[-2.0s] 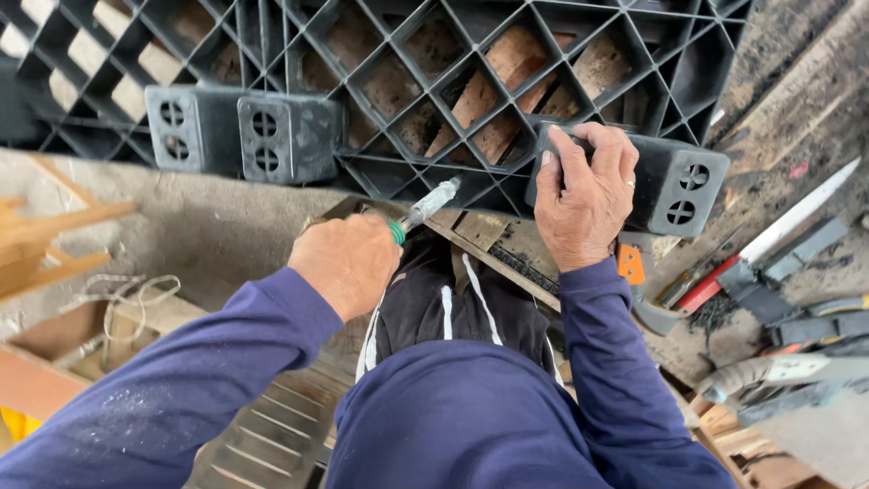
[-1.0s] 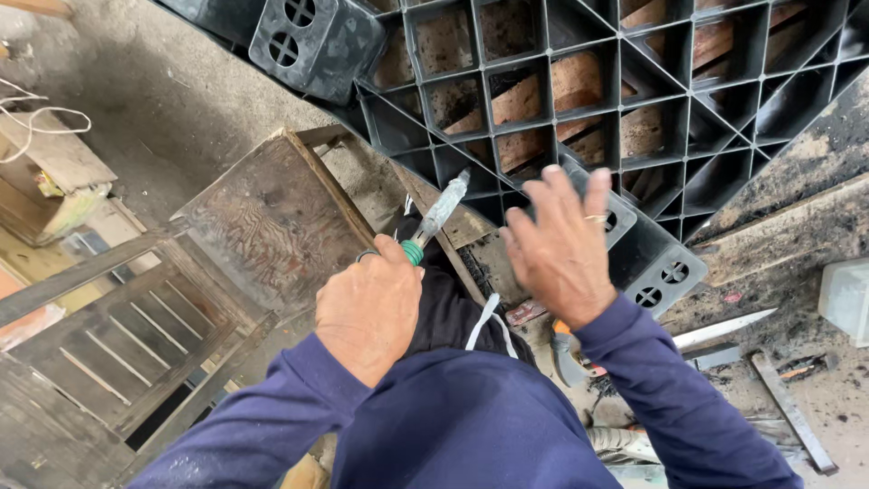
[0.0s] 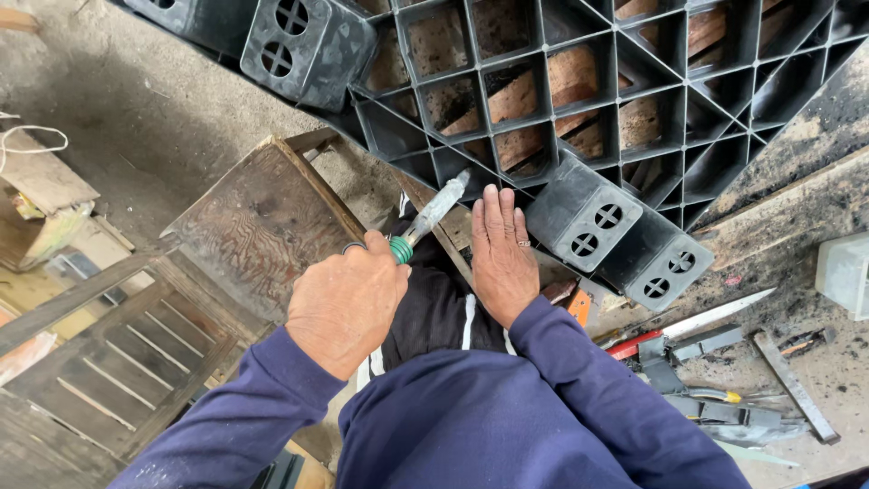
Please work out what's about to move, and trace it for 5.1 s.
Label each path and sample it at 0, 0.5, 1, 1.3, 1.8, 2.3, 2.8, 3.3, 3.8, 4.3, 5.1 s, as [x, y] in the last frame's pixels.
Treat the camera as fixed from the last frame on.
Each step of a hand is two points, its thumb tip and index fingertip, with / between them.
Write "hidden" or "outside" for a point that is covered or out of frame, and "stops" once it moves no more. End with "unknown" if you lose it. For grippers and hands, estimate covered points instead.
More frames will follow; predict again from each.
soldering iron with green and black handle: [406, 243] [400, 240] [412, 251] [408, 247] [405, 241] [399, 230] [384, 221] [391, 228] [401, 233] [407, 238] [406, 218]
left hand: [406, 268]/[369, 262] [398, 267]/[360, 247] [416, 275]/[375, 264] [412, 269]/[380, 275] [406, 256]/[372, 270] [394, 252]/[364, 251] [373, 243]/[347, 240] [383, 249]/[356, 247] [396, 255]/[374, 263] [403, 263]/[379, 269] [391, 249]/[369, 251]
right hand: [482, 244]/[480, 200] [488, 258]/[480, 216] [489, 256]/[483, 214] [488, 256]/[481, 214] [490, 255]/[482, 211] [487, 250]/[478, 214] [490, 255]/[475, 212] [495, 255]/[475, 212] [498, 253]/[479, 210] stops

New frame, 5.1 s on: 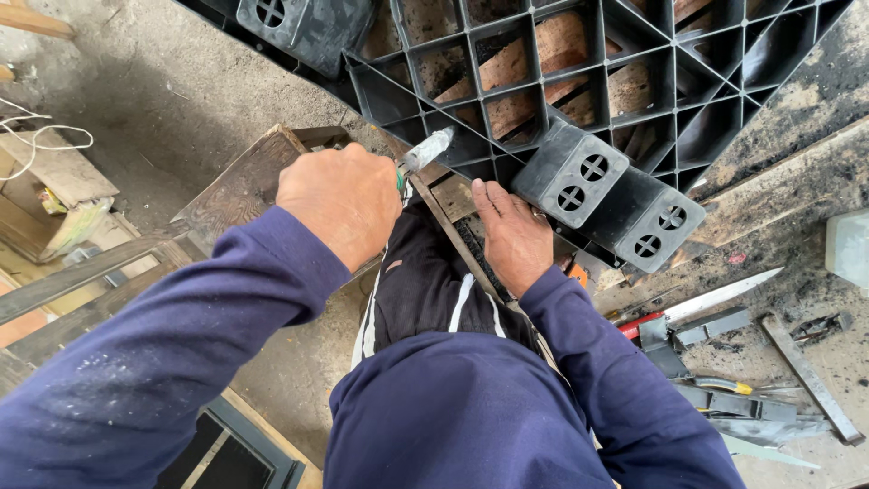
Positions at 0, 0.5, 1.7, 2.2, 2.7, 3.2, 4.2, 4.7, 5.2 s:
soldering iron with green and black handle: [403, 171] [406, 160] [403, 173] [410, 177] [405, 188] [408, 185] [509, 220] [568, 206] [525, 151]
left hand: [387, 202]/[366, 205] [377, 176]/[365, 174] [379, 194]/[365, 198] [397, 203]/[368, 206] [391, 209]/[368, 219] [400, 210]/[371, 216] [523, 281]/[490, 208] [422, 133]/[424, 106] [432, 123]/[439, 81]
right hand: [494, 221]/[478, 180] [495, 221]/[479, 180] [496, 222]/[482, 181] [494, 226]/[481, 181] [495, 224]/[482, 181] [495, 225]/[480, 181] [486, 278]/[478, 252] [591, 254]/[607, 198] [549, 182]/[556, 145]

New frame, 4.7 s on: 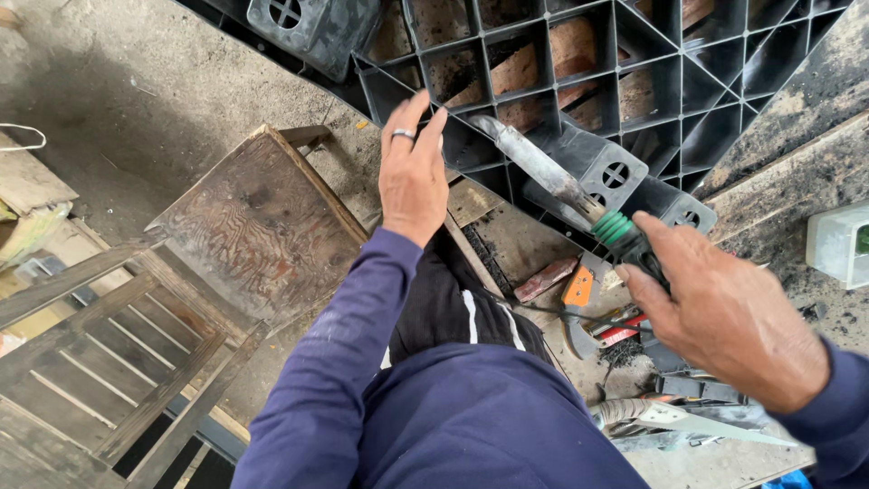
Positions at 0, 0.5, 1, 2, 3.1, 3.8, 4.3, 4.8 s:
soldering iron with green and black handle: [603, 221] [556, 165] [552, 160] [560, 137] [558, 127] [563, 132] [558, 146] [555, 136]
left hand: [438, 141]/[439, 113] [441, 128]/[449, 83] [456, 89]/[454, 55] [484, 90]/[473, 41] [486, 87]/[468, 69] [483, 82]/[464, 67] [480, 76]/[466, 67] [476, 74]/[464, 66]
right hand: [629, 271]/[643, 213] [585, 198]/[588, 159] [587, 188]/[588, 150] [600, 161]/[588, 111] [597, 145]/[592, 104] [599, 153]/[598, 112] [586, 174]/[596, 137] [589, 155]/[590, 123]

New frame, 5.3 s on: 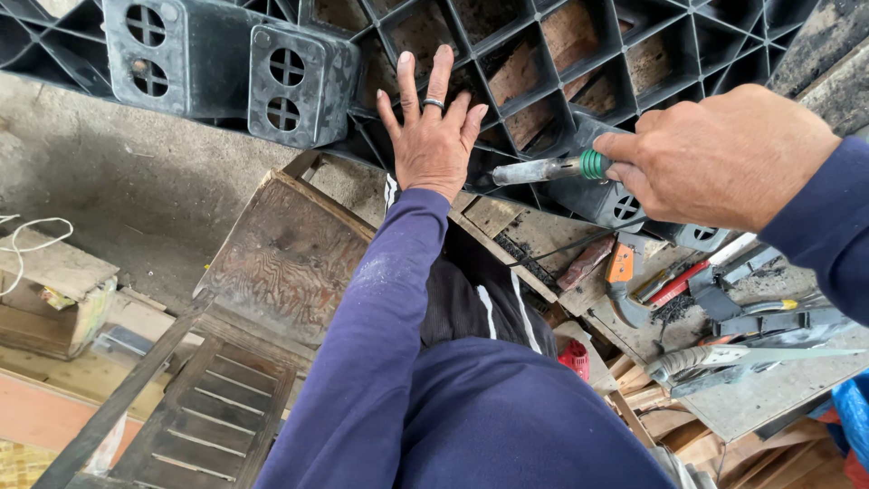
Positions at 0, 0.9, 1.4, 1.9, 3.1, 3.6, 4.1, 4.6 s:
soldering iron with green and black handle: [581, 166] [581, 153] [587, 154] [593, 165] [564, 232] [563, 202] [579, 181] [581, 169]
right hand: [626, 169]/[611, 135] [621, 166]/[600, 118] [627, 163]/[605, 127] [642, 179]/[629, 138] [587, 275]/[582, 213] [592, 237]/[575, 182] [622, 212]/[588, 162] [622, 193]/[590, 152]

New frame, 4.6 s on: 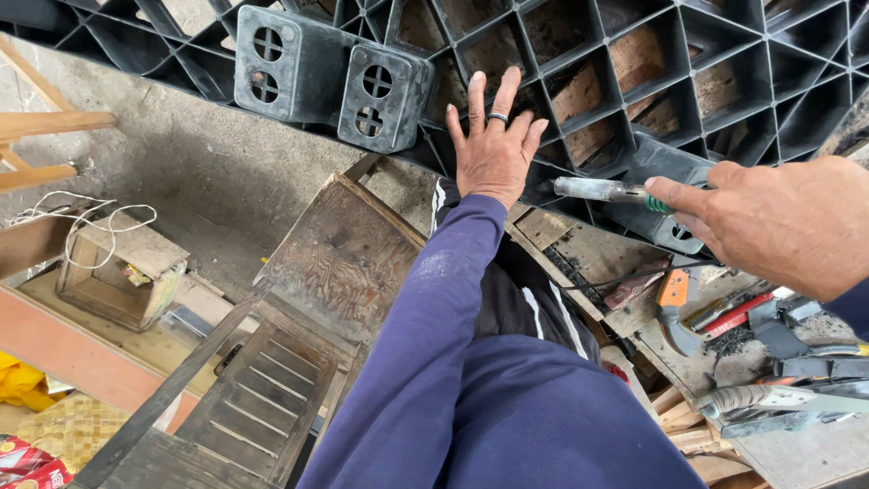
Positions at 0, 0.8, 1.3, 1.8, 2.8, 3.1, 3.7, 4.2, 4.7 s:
soldering iron with green and black handle: [646, 198] [664, 250] [529, 260] [508, 231] [495, 238] [500, 229] [510, 203] [500, 210] [488, 223]
left hand: [545, 123]/[530, 119] [359, 167]/[401, 156] [366, 152]/[414, 154] [385, 153]/[414, 163] [387, 151]/[418, 158] [388, 151]/[418, 156] [386, 148]/[419, 154] [381, 144]/[414, 156] [371, 140]/[405, 146]
right hand: [687, 226]/[657, 183] [687, 285]/[697, 227] [542, 303]/[555, 256] [530, 274]/[529, 220] [508, 289]/[506, 224] [522, 281]/[509, 221] [546, 257]/[507, 197] [527, 256]/[508, 206] [521, 278]/[494, 228]

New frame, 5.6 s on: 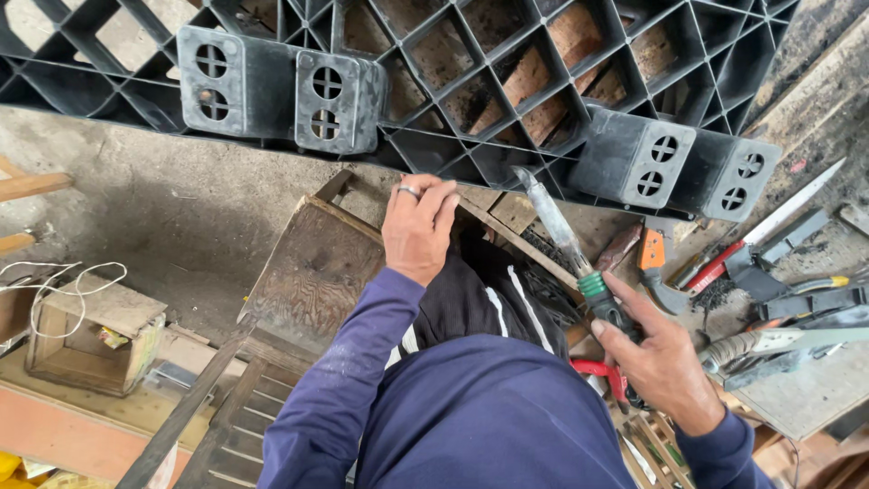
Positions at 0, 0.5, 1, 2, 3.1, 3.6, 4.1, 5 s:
soldering iron with green and black handle: [588, 278] [598, 232] [607, 192] [613, 178] [617, 173] [610, 174] [612, 177] [601, 130]
left hand: [454, 200]/[451, 186] [482, 178]/[481, 158] stops
right hand: [597, 329]/[607, 273] [619, 273]/[617, 223] [649, 229]/[635, 186] [663, 202]/[638, 173] [658, 196]/[639, 162] [648, 197]/[630, 157] [659, 201]/[638, 165] [657, 124]/[618, 102]

